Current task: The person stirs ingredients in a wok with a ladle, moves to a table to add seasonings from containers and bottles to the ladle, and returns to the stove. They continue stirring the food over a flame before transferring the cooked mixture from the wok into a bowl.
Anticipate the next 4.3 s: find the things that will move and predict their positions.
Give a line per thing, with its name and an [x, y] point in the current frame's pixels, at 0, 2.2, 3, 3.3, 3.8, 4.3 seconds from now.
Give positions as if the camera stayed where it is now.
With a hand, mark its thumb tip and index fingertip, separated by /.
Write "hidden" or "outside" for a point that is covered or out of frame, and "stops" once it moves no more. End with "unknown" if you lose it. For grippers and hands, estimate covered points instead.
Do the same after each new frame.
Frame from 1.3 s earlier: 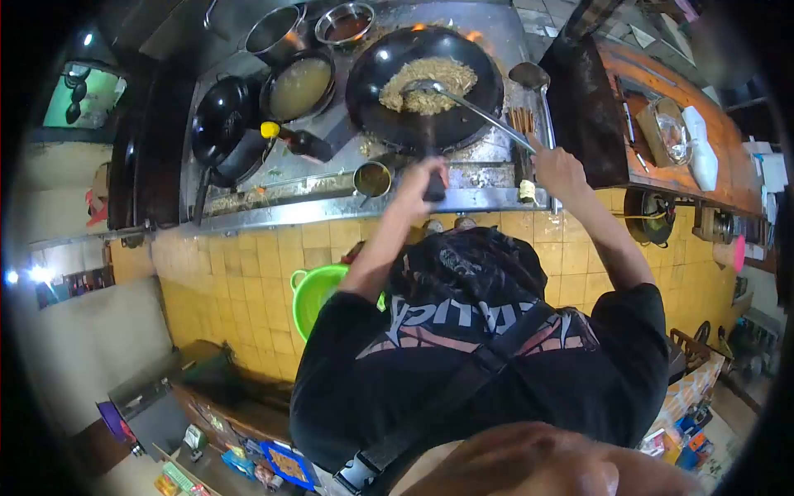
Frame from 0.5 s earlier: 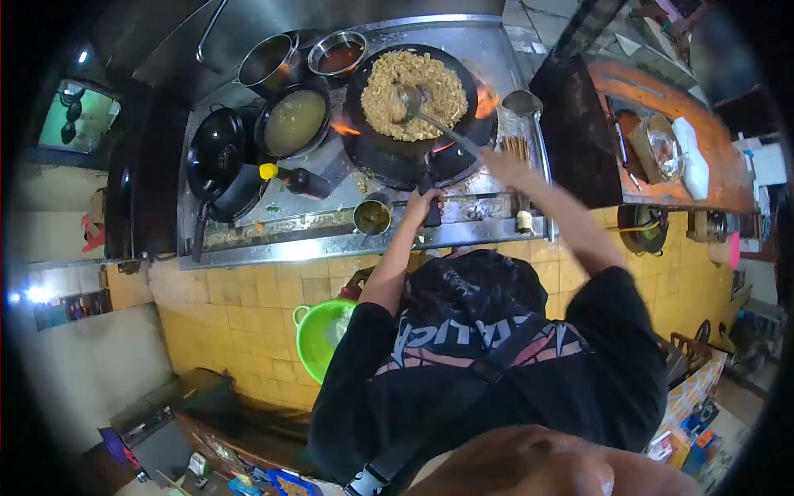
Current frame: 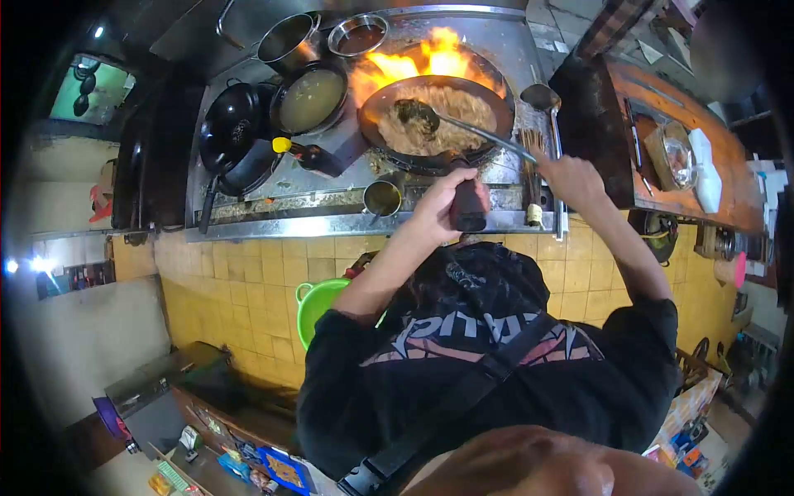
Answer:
black wok with handle: [435, 122] [409, 79] [409, 79] [427, 114] [441, 104] [430, 84]
long metal ladle: [478, 131] [475, 128] [467, 117] [485, 134] [484, 151] [466, 127]
right hand: [540, 169]/[535, 149] [532, 177]/[526, 160] [497, 168]/[497, 143] [542, 179]/[536, 153] [538, 202]/[532, 172] [500, 164]/[497, 152]

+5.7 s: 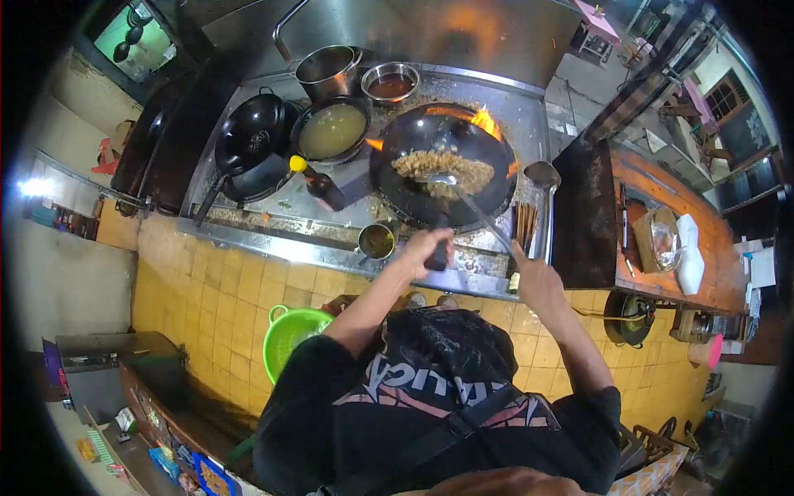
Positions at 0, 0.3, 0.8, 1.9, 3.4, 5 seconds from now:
black wok with handle: [443, 165] [442, 164] [441, 143] [419, 161] [447, 142] hidden
long metal ladle: [480, 215] [506, 193] [502, 187] [460, 219] [490, 195] [608, 456]
left hand: [455, 240]/[453, 252] [455, 261]/[453, 268] [448, 229]/[444, 231] [435, 230]/[432, 237] [438, 238]/[431, 239] [579, 464]/[576, 462]
right hand: [527, 266]/[518, 239] [548, 262]/[547, 228] [514, 242]/[520, 216] [506, 276]/[505, 252] [506, 244]/[510, 221] outside

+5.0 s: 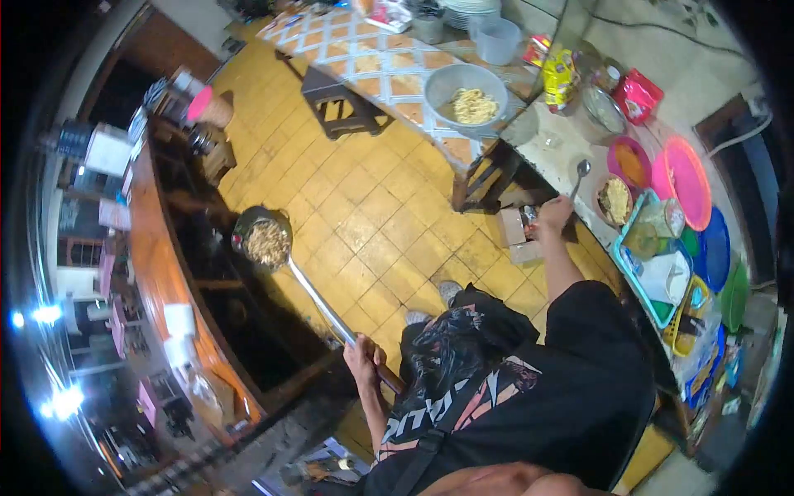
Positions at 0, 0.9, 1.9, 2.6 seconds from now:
long metal ladle: [316, 299] [446, 138] [513, 144] [524, 158]
small metal spoon: [577, 185] [576, 123] [608, 161] [625, 163]
left hand: [358, 332]/[361, 340] [395, 179]/[400, 181] [439, 164]/[451, 164] [449, 173]/[464, 171]
right hand: [546, 196]/[551, 195] [596, 127]/[591, 128] [622, 169]/[618, 167] [642, 173]/[637, 172]

